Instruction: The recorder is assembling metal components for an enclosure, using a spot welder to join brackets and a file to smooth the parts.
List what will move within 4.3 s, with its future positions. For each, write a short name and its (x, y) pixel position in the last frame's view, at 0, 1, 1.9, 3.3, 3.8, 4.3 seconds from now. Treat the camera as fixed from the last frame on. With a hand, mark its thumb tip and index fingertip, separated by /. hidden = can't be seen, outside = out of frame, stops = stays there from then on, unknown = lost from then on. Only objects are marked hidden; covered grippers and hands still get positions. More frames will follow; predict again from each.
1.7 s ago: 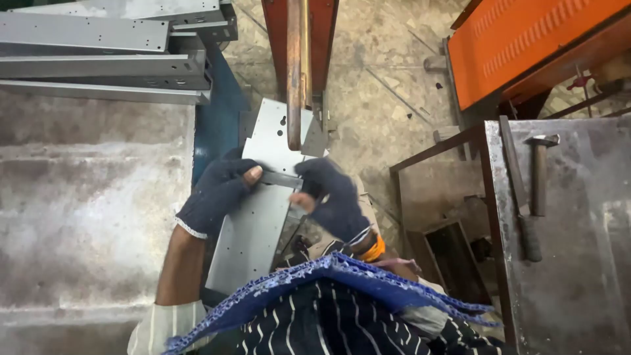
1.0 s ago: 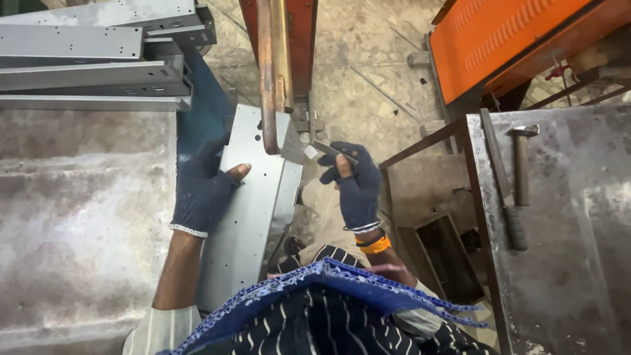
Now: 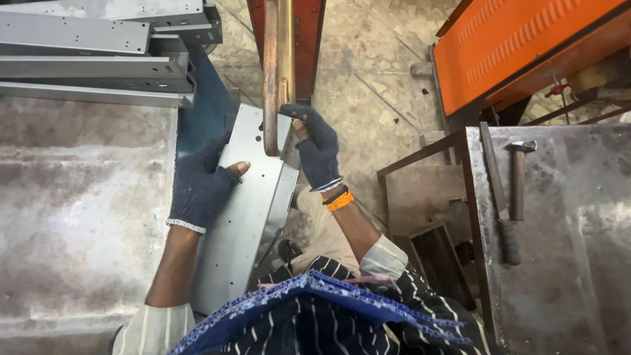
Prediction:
small flat metal strip: (293, 124) (300, 119) (294, 134) (294, 137) (294, 143) (294, 150)
left hand: (246, 165)/(234, 134) (252, 152)/(240, 126) (248, 158)/(242, 134) (250, 152)/(242, 128) (248, 157)/(241, 133) (249, 164)/(243, 140)
right hand: (295, 121)/(288, 111) (301, 118)/(290, 105) (295, 125)/(286, 114) (272, 152)/(295, 110) (275, 155)/(295, 114) (276, 163)/(294, 122)

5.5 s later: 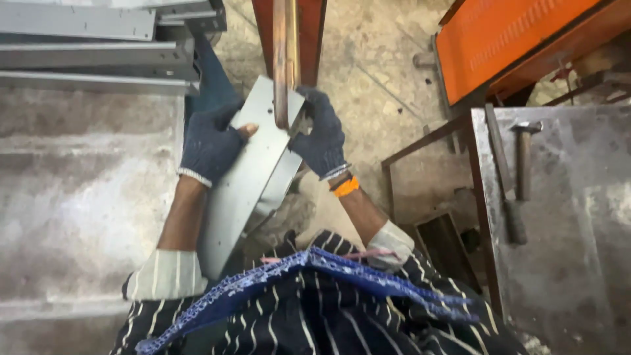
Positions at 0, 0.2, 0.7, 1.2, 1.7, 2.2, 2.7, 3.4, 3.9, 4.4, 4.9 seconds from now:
gray sheet-metal enclosure frame: (248, 176) (245, 178) (219, 157) (225, 161) (245, 206) (322, 276) (423, 311) outside outside outside outside
small flat metal strip: hidden hidden hidden hidden (313, 157) (370, 176) (399, 173) (400, 120) (470, 139) (541, 162) (545, 156)
left hand: (252, 127)/(245, 103) (256, 130)/(251, 109) (246, 109)/(228, 87) (245, 107)/(231, 96) (242, 143)/(238, 147) (324, 199)/(304, 165) (400, 191)/(393, 201) (409, 135)/(414, 138) (478, 152)/(480, 157) (547, 172)/(541, 186) (550, 168)/(544, 180)
right hand: (285, 133)/(302, 93) (296, 138)/(306, 98) (277, 161)/(300, 110) (295, 160)/(301, 107) (316, 159)/(312, 147) (380, 178)/(378, 172) (416, 258)/(415, 237) (473, 269)/(508, 283) outside outside outside

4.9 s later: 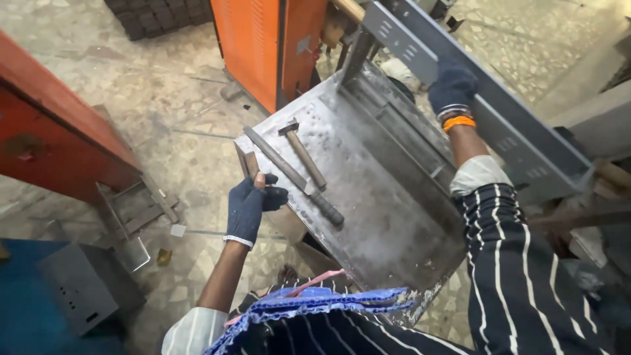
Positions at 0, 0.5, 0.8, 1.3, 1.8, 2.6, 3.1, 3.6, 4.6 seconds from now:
gray sheet-metal enclosure frame: (434, 113) (440, 110) (447, 110) (258, 201) stops
small flat metal strip: (252, 166) (260, 169) (257, 172) (206, 197) (120, 261) outside outside outside outside
long flat file with dark handle: (294, 177) (294, 177) (294, 177) (291, 162) (249, 166) outside outside outside outside
left hand: (259, 175)/(275, 181) (264, 177)/(279, 187) (260, 180)/(274, 186) (217, 202)/(224, 198) (126, 259)/(143, 255) outside outside outside outside
right hand: (439, 77)/(440, 61) (434, 77)/(448, 54) (430, 72)/(447, 45) (317, 201)/(330, 192) (262, 216)/(267, 197) (54, 302)/(14, 282) outside (4, 289)/outside outside

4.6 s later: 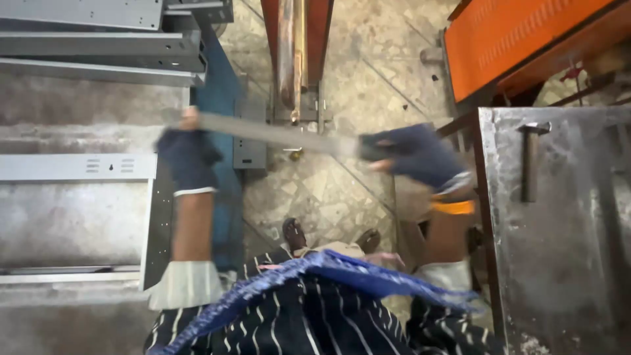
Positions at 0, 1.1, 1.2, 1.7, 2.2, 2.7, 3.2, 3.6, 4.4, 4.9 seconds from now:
gray sheet-metal enclosure frame: (77, 219) (77, 219) (77, 219) (77, 219) (77, 219) (77, 219) (87, 217) (198, 217) (535, 269) (497, 252)
small flat metal strip: (175, 116) (366, 149) (396, 156) (418, 168) (327, 162) (169, 197) hidden hidden (391, 181) (343, 197)
long flat file with dark handle: (291, 137) (441, 170) (492, 172) (520, 166) (508, 184) stops
left hand: (241, 122)/(248, 149) (376, 154)/(378, 166) (403, 155)/(405, 171) (426, 173)/(427, 178) (330, 163)/(339, 173) (175, 197)/(167, 202) (195, 193)/(186, 197) (311, 179)/(306, 179) (395, 184)/(398, 198) (355, 204)/(362, 213)
right hand: (375, 170)/(365, 142) (462, 215)/(471, 207) (494, 208)/(508, 205) (520, 206)/(527, 207) (381, 176)/(379, 165) (305, 203)/(302, 194) (321, 206)/(322, 197) (344, 201)/(342, 191) (424, 188)/(407, 171) (402, 196)/(386, 182)

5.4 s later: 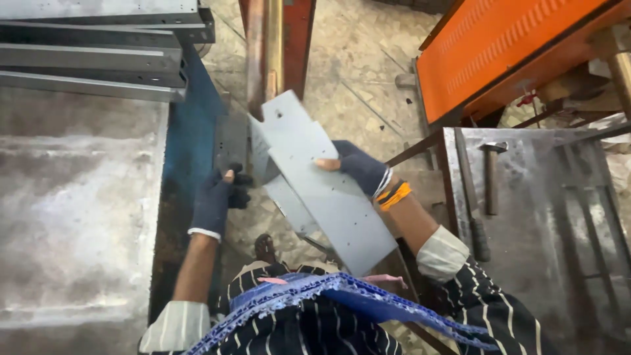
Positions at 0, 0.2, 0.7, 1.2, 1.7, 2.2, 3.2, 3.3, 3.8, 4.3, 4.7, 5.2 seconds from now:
gray sheet-metal enclosure frame: (317, 187) (302, 177) (287, 166) (266, 164) (258, 168) (261, 172) (289, 199) (290, 198) (277, 198) (268, 200) (264, 201) (258, 200)
small flat metal strip: (223, 166) (229, 144) (234, 129) (242, 116) (249, 117) (244, 114) (238, 124) (245, 119) (243, 123) (242, 129) (242, 130) (248, 125)
left hand: (230, 172)/(239, 168) (234, 154)/(241, 151) (233, 134)/(233, 128) (249, 118)/(254, 101) (271, 125)/(265, 101) (253, 118)/(259, 100) (247, 120)/(246, 109) (247, 121)/(245, 108) (249, 125)/(249, 111) (249, 128)/(253, 111) (252, 134)/(250, 113) (269, 138)/(249, 112)
right hand: (319, 164)/(306, 156) (315, 157)/(311, 150) (286, 186)/(312, 116) (293, 181)/(306, 112) (293, 181)/(306, 113) (293, 181)/(302, 115) (284, 187)/(291, 127) (285, 188)/(292, 128) (284, 192)/(293, 131) stops

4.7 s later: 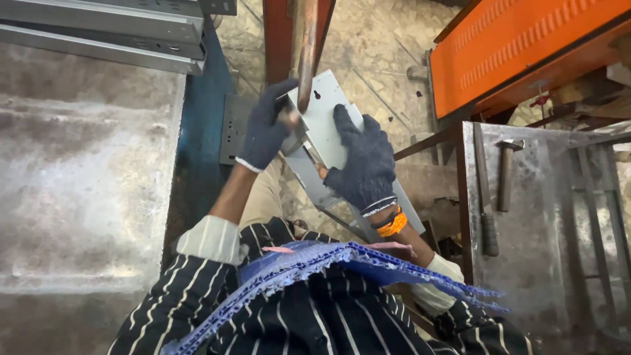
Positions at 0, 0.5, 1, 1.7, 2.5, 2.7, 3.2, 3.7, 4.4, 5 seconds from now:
gray sheet-metal enclosure frame: (343, 160) (341, 162) (342, 163) (344, 162) (343, 162) (344, 161) (345, 160) (346, 150) (360, 145) (369, 137)
small flat metal strip: (283, 101) (288, 97) (288, 99) (290, 104) (290, 105) (290, 103) (291, 104) (289, 96) (303, 117) (306, 126)
left hand: (293, 106)/(292, 84) (305, 113)/(292, 83) (321, 114)/(292, 84) (319, 113)/(292, 85) (322, 110)/(292, 86) (323, 113)/(293, 86) (319, 117)/(293, 85) (322, 105)/(289, 77) (328, 129)/(299, 91) (327, 135)/(291, 103)
right hand: (322, 171)/(341, 107) (323, 166)/(342, 108) (322, 164)/(341, 105) (321, 166)/(342, 106) (320, 167)/(341, 105) (321, 166)/(342, 105) (323, 162)/(344, 105) (321, 157)/(340, 99) (347, 153)/(351, 91) (356, 155)/(346, 98)

